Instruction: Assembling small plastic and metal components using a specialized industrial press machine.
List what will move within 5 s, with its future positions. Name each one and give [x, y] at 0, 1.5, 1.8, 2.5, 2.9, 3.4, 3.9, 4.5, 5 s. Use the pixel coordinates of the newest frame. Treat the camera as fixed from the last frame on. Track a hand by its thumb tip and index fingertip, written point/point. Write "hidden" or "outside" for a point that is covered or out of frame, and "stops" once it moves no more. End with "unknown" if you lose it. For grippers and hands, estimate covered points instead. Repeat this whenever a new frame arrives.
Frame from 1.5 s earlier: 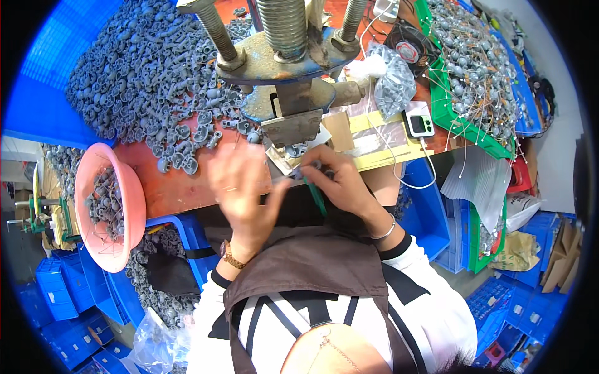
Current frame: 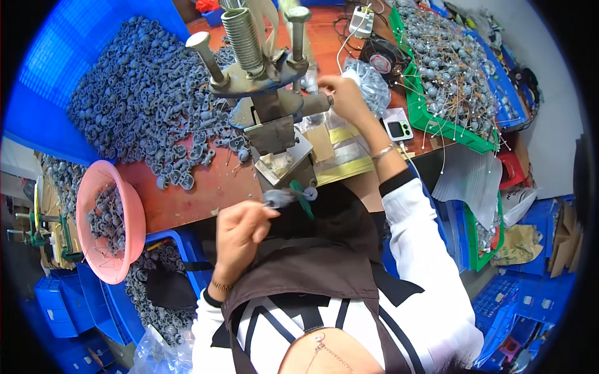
press lever with red knob: [310, 67] hidden hidden hidden hidden hidden hidden [303, 64] [327, 37]
thin wire with gray ball: hidden [362, 130] [343, 155] [274, 171] [273, 175] [278, 160] [279, 159] [284, 169] [281, 174]
gray plastic half shell: hidden [276, 152] [274, 154] [274, 154] [274, 154] [274, 154] [274, 154] [279, 160] [279, 168]
gray plastic half shell: hidden [209, 153] [209, 152] [249, 159] [264, 170] [290, 156] [272, 153] [277, 157] [279, 164]
left hand: [258, 205]/[272, 218] [276, 162]/[280, 153] [220, 154]/[213, 145] [241, 167]/[246, 157] [254, 171]/[264, 165] [217, 169]/[207, 154] [269, 163]/[264, 156] [273, 171]/[273, 160] [284, 188]/[281, 190]
right hand: [322, 90]/[320, 88] [371, 120]/[360, 117] [346, 153]/[346, 171] [278, 174]/[287, 178] [277, 179]/[284, 184] [300, 152]/[299, 149] [283, 164]/[286, 149] [309, 49]/[307, 26] [358, 59]/[358, 52]

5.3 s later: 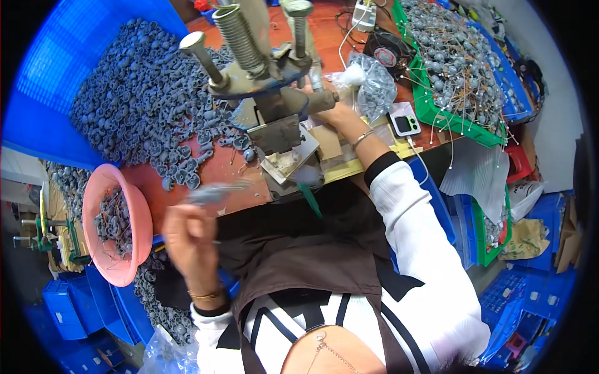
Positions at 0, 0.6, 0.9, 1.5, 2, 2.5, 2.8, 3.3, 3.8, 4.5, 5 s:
thin wire with gray ball: hidden [331, 105] [357, 99] [379, 131] [372, 142] [353, 132] [317, 165] [279, 174] [282, 172] [290, 165] [285, 165]
gray plastic half shell: hidden hidden [229, 142] [226, 148] [280, 158] [284, 154] stops
gray plastic half shell: hidden hidden hidden hidden hidden hidden [203, 151] [248, 153] [258, 163] [296, 163] [280, 160]
left hand: [176, 210]/[191, 211] [252, 162]/[246, 152] [244, 151]/[237, 146] [217, 154]/[223, 145] [289, 159]/[278, 155] [285, 161]/[272, 150] [204, 154]/[197, 146] [242, 162]/[243, 156] [248, 168]/[251, 159] [227, 174]/[231, 157] [280, 172]/[272, 165]
right hand: [303, 94]/[304, 90] [339, 98]/[333, 100] [374, 83]/[362, 86] [407, 103]/[393, 108] [386, 120]/[377, 128] [363, 120]/[353, 120] [331, 180]/[327, 182] [291, 177]/[298, 179] [296, 179]/[303, 182] [304, 158]/[303, 157] [300, 168]/[300, 163]

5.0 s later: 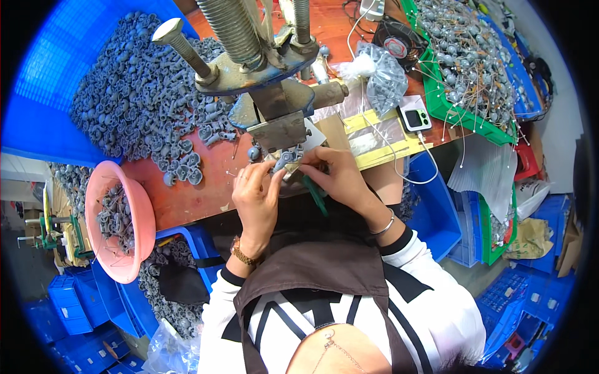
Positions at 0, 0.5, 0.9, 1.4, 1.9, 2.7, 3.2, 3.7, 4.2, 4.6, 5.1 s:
press lever with red knob: [318, 67] [318, 67] [324, 50] [413, 222] hidden hidden hidden [316, 59] stops
thin wire with gray ball: [290, 165] [290, 163] [298, 172] [276, 179] [122, 208] hidden hidden hidden hidden hidden hidden
gray plastic half shell: [294, 154] [292, 153] [298, 160] [284, 169] [98, 216] hidden hidden hidden hidden hidden hidden
gray plastic half shell: [285, 160] [290, 151] [295, 160] [281, 169] [95, 213] hidden hidden hidden hidden hidden hidden
thin wire with gray ball: hidden hidden hidden hidden hidden hidden [352, 74] [384, 168] [358, 164] [294, 186] [284, 174]
gray plastic half shell: hidden hidden hidden hidden hidden [191, 176] [205, 162] [287, 157] stops
gray plastic half shell: hidden hidden hidden hidden hidden hidden hidden hidden [178, 164] [179, 171] [260, 165]
left hand: [285, 173]/[276, 165] [288, 163]/[283, 153] [297, 174]/[295, 164] [272, 182]/[265, 181] [90, 239]/[93, 227] [195, 181]/[185, 172] [197, 167]/[197, 160] [291, 168]/[279, 155] [181, 169]/[176, 161] [187, 165]/[181, 157] [253, 171]/[251, 156]
right hand: [307, 168]/[306, 162] [301, 166]/[306, 162] [319, 12]/[304, 9] [401, 232]/[407, 192] [288, 70]/[286, 58] [324, 98]/[324, 94] [377, 48]/[352, 58] [407, 151]/[372, 154] [364, 179]/[342, 181] [311, 190]/[307, 190] [297, 181]/[303, 182]

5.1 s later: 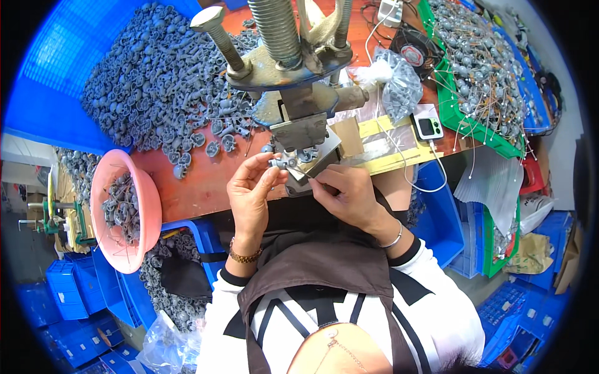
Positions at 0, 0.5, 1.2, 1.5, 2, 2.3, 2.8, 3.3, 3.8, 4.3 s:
press lever with red knob: [340, 63] [340, 63] [340, 63] [340, 63] [361, 46] [400, 227] [346, 58] stops
thin wire with gray ball: [304, 173] [319, 182] [312, 161] [311, 166] [315, 177] [321, 179] [200, 174] hidden hidden hidden
gray plastic half shell: [306, 155] [306, 155] [306, 155] [308, 157] [308, 159] [308, 162] [168, 191] hidden hidden hidden
gray plastic half shell: [280, 163] [325, 185] [305, 155] [307, 156] [308, 165] [313, 168] [167, 195] hidden hidden hidden
thin wire with gray ball: hidden hidden hidden hidden hidden hidden hidden [374, 37] [424, 65] [438, 156]
gray plastic half shell: hidden hidden hidden hidden hidden hidden hidden [224, 150] [232, 149] [310, 157]
left hand: [273, 168]/[272, 154] [311, 191]/[314, 181] [304, 165]/[299, 156] [311, 171]/[310, 157] [310, 177]/[305, 164] [313, 177]/[304, 169] [141, 225]/[152, 211] [231, 155]/[218, 145] [229, 158]/[228, 143] [316, 164]/[303, 156]
right hand: [316, 180]/[322, 183] [331, 170]/[324, 174] [320, 163]/[323, 163] [346, 133]/[345, 133] outside [363, 260]/[387, 250] [353, 68]/[348, 68] [364, 28]/[358, 35] [468, 55]/[450, 76] [454, 151]/[451, 128]

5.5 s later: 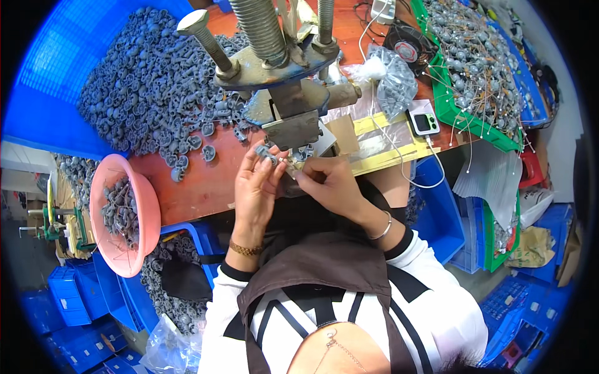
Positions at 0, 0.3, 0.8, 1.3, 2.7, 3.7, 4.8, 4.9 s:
press lever with red knob: [326, 58] [326, 58] [326, 58] [326, 58] [413, 56] [317, 33] stops
thin wire with gray ball: [294, 164] [291, 167] [302, 172] [311, 163] [312, 176] [96, 222] hidden hidden
gray plastic half shell: [303, 151] [303, 151] [303, 151] [303, 151] [308, 166] hidden hidden hidden
gray plastic half shell: [267, 153] [280, 156] [298, 172] [321, 160] [305, 163] hidden hidden hidden
thin wire with gray ball: hidden hidden hidden hidden hidden hidden [440, 124] [445, 141]
left hand: [267, 159]/[263, 140] [285, 167]/[271, 142] [298, 179]/[297, 164] [248, 169]/[235, 155] [301, 177]/[300, 165] [101, 221]/[102, 204] [303, 168]/[297, 152] [303, 167]/[300, 150]
right hand: [300, 175]/[312, 184] [298, 174]/[310, 185] [307, 177]/[306, 181] [328, 154]/[327, 155] [368, 99]/[370, 52] [331, 57]/[337, 58] [521, 123]/[509, 114] [496, 147]/[494, 125]

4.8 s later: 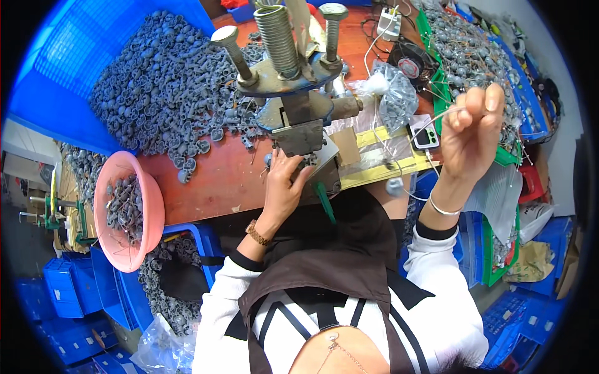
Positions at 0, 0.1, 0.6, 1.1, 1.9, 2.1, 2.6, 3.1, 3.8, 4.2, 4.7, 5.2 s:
press lever with red knob: [320, 42] [320, 42] [320, 42] [320, 42] [320, 42] [320, 42] [320, 42] [320, 42] [320, 42] [320, 42] [338, 54] [412, 141]
thin wire with gray ball: [426, 126] [430, 140] [410, 192] [336, 167] [331, 172] [333, 178] [327, 176] [327, 185] [315, 167] [313, 164] [322, 171] [322, 175]
gray plastic half shell: hidden hidden hidden [227, 126] [313, 165] [320, 172] [313, 170] [322, 179] [315, 167] [307, 158] [316, 162] [317, 164]
left hand: [309, 169]/[304, 154] [309, 168]/[307, 153] [207, 131]/[207, 123] [233, 133]/[229, 124] [316, 176]/[314, 161] [320, 180]/[318, 165] [316, 179]/[315, 161] [323, 189]/[330, 173] [285, 167]/[282, 148] [302, 163]/[299, 156] [309, 175]/[312, 165] [309, 186]/[307, 186]
right hand: [496, 121]/[488, 117] [473, 142]/[474, 126] [429, 194]/[425, 182] [346, 167]/[341, 165] [340, 176]/[346, 176] [341, 183]/[349, 182] [337, 183]/[343, 183] [336, 188]/[342, 183] [328, 170]/[328, 159] [318, 169]/[322, 163] [351, 36]/[342, 22] [419, 141]/[428, 109]

